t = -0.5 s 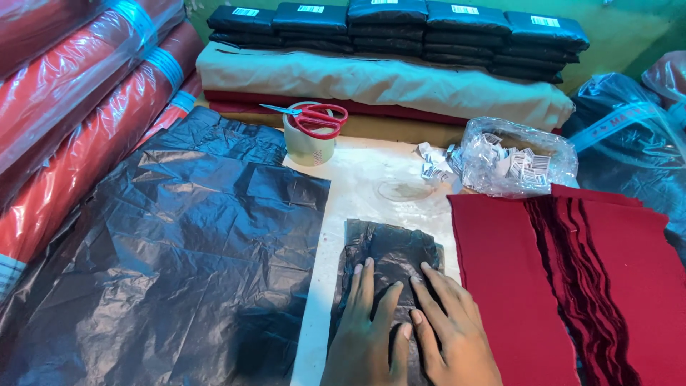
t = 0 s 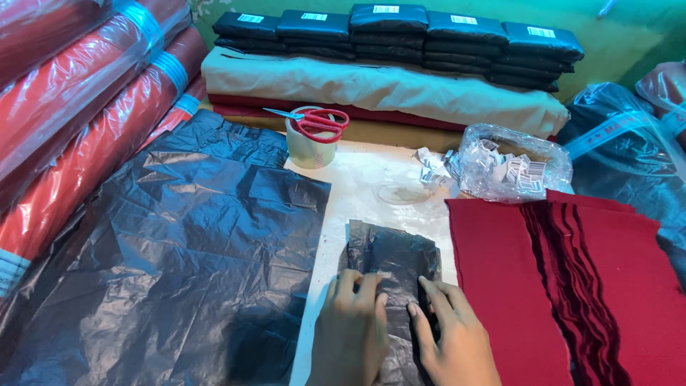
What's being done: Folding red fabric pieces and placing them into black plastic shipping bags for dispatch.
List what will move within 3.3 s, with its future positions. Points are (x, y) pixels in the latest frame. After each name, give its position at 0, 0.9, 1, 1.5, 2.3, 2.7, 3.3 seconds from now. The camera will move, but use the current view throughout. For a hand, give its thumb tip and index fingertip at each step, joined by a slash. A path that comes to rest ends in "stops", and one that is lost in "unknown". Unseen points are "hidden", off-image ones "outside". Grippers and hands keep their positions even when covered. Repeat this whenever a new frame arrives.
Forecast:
left hand: (384, 300)/(380, 283) (382, 286)/(371, 269) (381, 287)/(369, 267) (379, 287)/(370, 270) (387, 280)/(376, 258) (384, 279)/(373, 254) (385, 274)/(378, 251)
right hand: (414, 311)/(422, 278) (415, 286)/(433, 267) (416, 286)/(432, 268) (408, 281)/(420, 270) (419, 277)/(419, 261) stops

